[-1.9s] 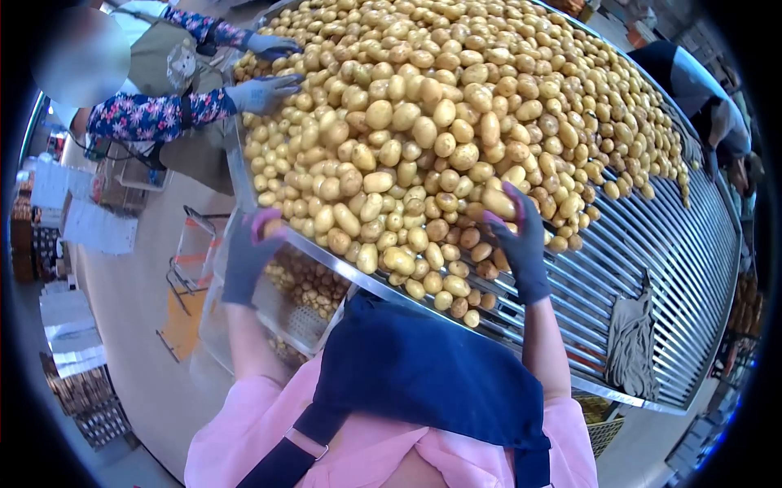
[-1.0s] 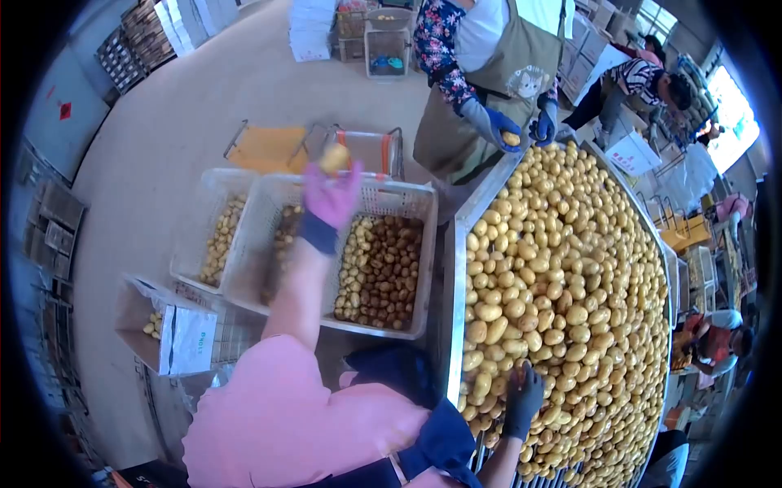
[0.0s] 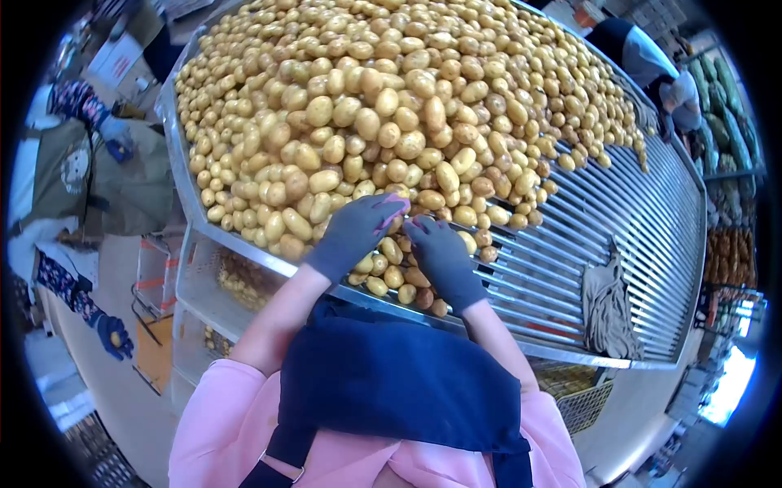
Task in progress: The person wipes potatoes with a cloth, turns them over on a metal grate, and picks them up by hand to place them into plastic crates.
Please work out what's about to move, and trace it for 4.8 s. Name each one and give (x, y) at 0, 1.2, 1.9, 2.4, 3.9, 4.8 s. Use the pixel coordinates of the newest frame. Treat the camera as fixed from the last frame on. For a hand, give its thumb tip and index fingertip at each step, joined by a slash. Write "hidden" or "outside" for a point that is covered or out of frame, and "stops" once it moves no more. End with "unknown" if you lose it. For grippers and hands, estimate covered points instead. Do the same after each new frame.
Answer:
handful of small yellow potatoes: hidden (417, 230) (390, 240) (412, 229) (407, 264) (354, 237)
left hand: (393, 219)/(403, 202) (416, 230)/(415, 217) (405, 236)/(417, 214) (395, 197)/(421, 203) (400, 230)/(431, 235) (321, 210)/(357, 194)
right hand: (416, 244)/(409, 229) (503, 207)/(498, 197) (493, 186)/(488, 168) (530, 181)/(534, 169) (434, 248)/(437, 226) (429, 232)/(423, 213)

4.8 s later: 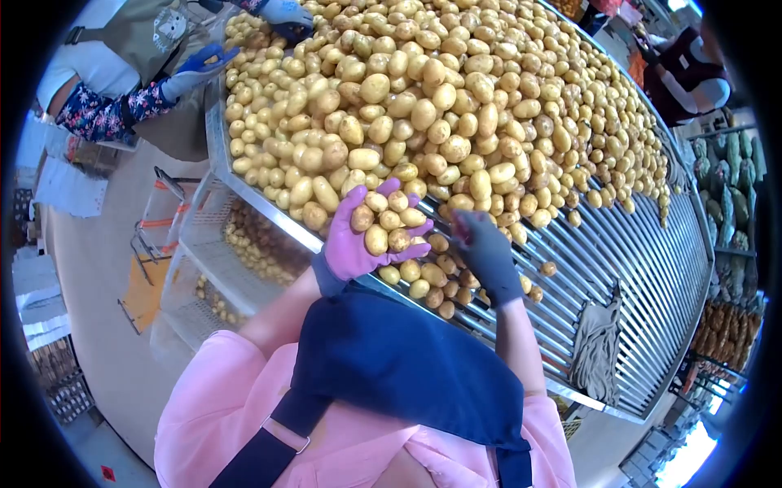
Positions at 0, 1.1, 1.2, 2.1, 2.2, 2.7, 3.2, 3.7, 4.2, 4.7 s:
handful of small yellow potatoes: (386, 221) (192, 221) (143, 226) hidden hidden hidden hidden hidden hidden hidden
few brownish potatoes: hidden hidden hidden (342, 148) (342, 148) (343, 147) (344, 147) (346, 146) (265, 203) (191, 291)
left hand: (359, 186)/(399, 180) (179, 216)/(188, 204) (127, 235)/(135, 228) (355, 182)/(330, 135) (347, 166)/(334, 119) (369, 147)/(365, 127) (382, 172)/(371, 141) (332, 132)/(357, 122) (254, 188)/(282, 180) (174, 294)/(178, 282)
right hand: (457, 233)/(455, 213) (447, 230)/(432, 194) (469, 230)/(455, 195) (445, 254)/(452, 231) (446, 249)/(454, 230) stops

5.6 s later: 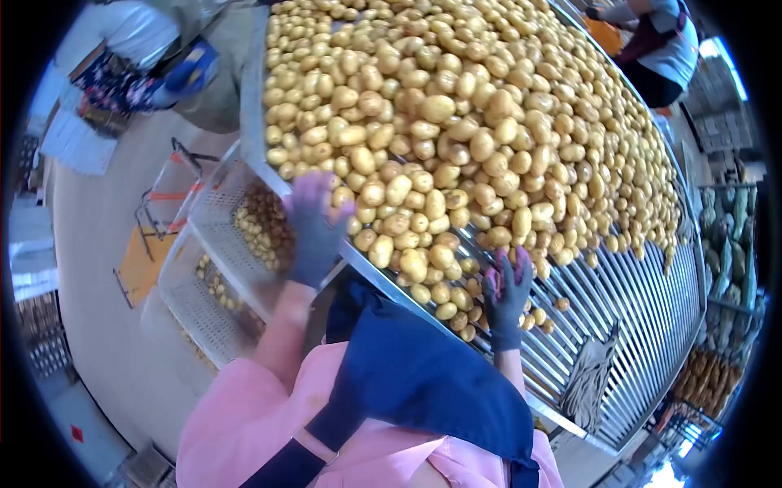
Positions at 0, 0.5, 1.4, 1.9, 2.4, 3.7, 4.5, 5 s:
handful of brownish potatoes: hidden hidden hidden hidden (453, 241) (267, 246) hidden hidden
left hand: (347, 204)/(326, 174) (382, 82)/(362, 57) (495, 203)/(507, 193) (470, 280)/(483, 267) (484, 226)/(488, 217) (252, 242)/(270, 223) (376, 189)/(374, 166) (311, 228)/(309, 209)
right hand: (490, 274)/(500, 252) (479, 273)/(491, 250) (537, 230)/(549, 224) (536, 277)/(546, 266) (480, 258)/(483, 250) (462, 173)/(459, 154) (504, 260)/(497, 253) (455, 207)/(454, 193)

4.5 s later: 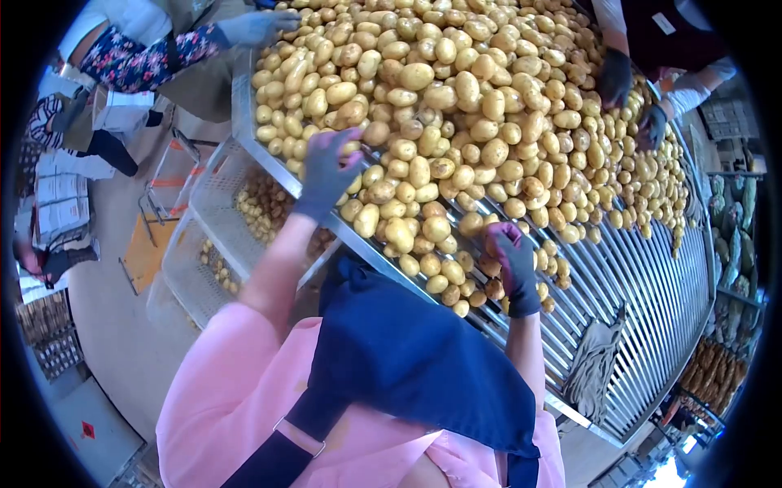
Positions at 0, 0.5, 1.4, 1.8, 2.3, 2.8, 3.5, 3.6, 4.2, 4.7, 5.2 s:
left hand: (358, 157)/(356, 134) (292, 196)/(291, 178) (260, 193)/(296, 193) (331, 139)/(330, 124) (224, 191)/(217, 177) (392, 259)/(402, 245) (394, 234)/(394, 228) (394, 228)/(392, 219) (332, 228)/(307, 198) (401, 257)/(408, 247) (426, 199)/(449, 223)
right hand: (495, 230)/(489, 223) (438, 171)/(437, 158) (412, 223)/(419, 180) (510, 242)/(518, 223) (500, 279)/(507, 264) (479, 186)/(487, 165) (447, 216)/(449, 211) (440, 205)/(443, 201) (460, 231)/(466, 200) (444, 299)/(459, 289) (459, 276)/(470, 253)

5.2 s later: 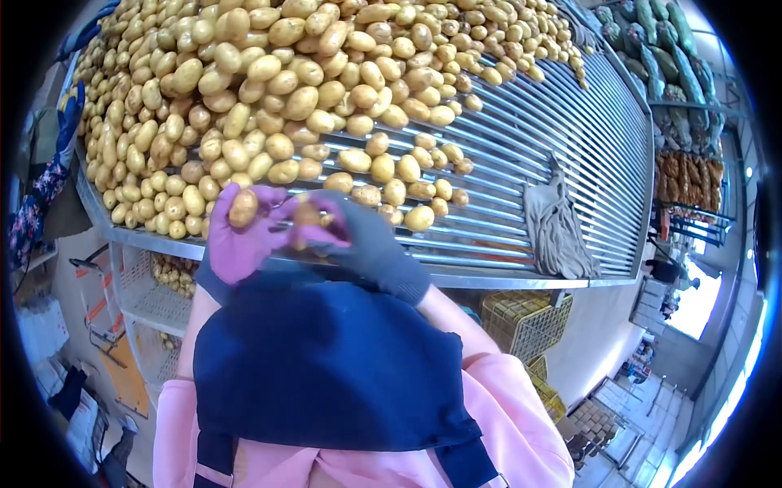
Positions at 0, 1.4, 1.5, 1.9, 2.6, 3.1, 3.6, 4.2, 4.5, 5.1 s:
handful of brownish potatoes: hidden (403, 221) (402, 217) (418, 213) (189, 239) hidden hidden hidden hidden hidden
handful of small yellow potatoes: hidden hidden hidden hidden hidden hidden hidden hidden (316, 180) (184, 297)
left hand: (234, 185)/(269, 192) (397, 211)/(396, 210) (395, 215)/(396, 209) (413, 223)/(420, 213) (151, 232)/(176, 221) (215, 228)/(216, 208) (349, 217)/(346, 213) (343, 209)/(344, 204) (296, 166)/(324, 158) (162, 284)/(169, 271)
right hand: (306, 239)/(311, 205) (460, 199)/(468, 185) (462, 198)/(468, 185) (465, 184)/(471, 169) (422, 135)/(423, 120) (399, 173)/(401, 163) (362, 236)/(362, 205) (355, 230)/(359, 209) (321, 229)/(312, 193) (211, 223)/(213, 219)

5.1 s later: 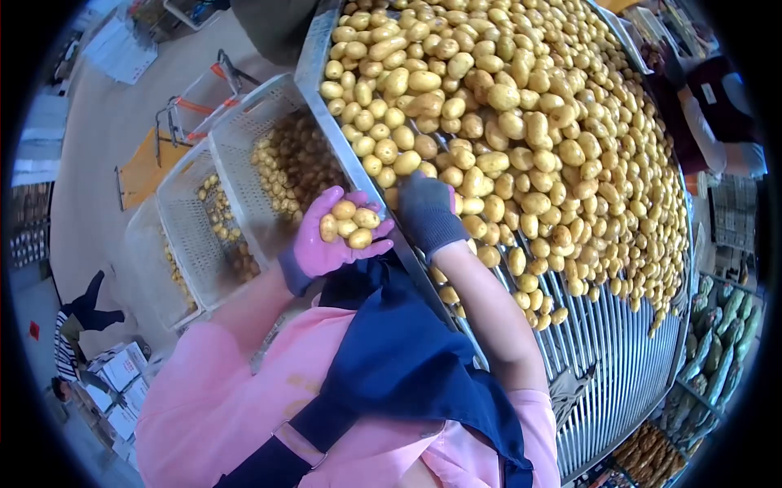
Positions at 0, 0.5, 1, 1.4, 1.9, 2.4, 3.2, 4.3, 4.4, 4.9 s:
handful of small yellow potatoes: (348, 223) (327, 211) (366, 220) (206, 137) hidden hidden hidden hidden hidden hidden
left hand: (337, 191)/(365, 196) (313, 182)/(333, 184) (360, 186)/(394, 193) (188, 128)/(200, 117) (372, 129)/(372, 111) (466, 131)/(463, 93) (540, 180)/(549, 152) (426, 109)/(422, 83) (459, 84)/(460, 62) (499, 133)/(504, 111)
right hand: (407, 197)/(408, 195) (385, 184)/(383, 181) (368, 222)/(373, 173) (434, 200)/(454, 157) (505, 260)/(532, 240) (475, 223)/(493, 192) (557, 191)/(568, 181) (526, 182)/(535, 177) (541, 184)/(546, 185) (512, 125)/(520, 117)

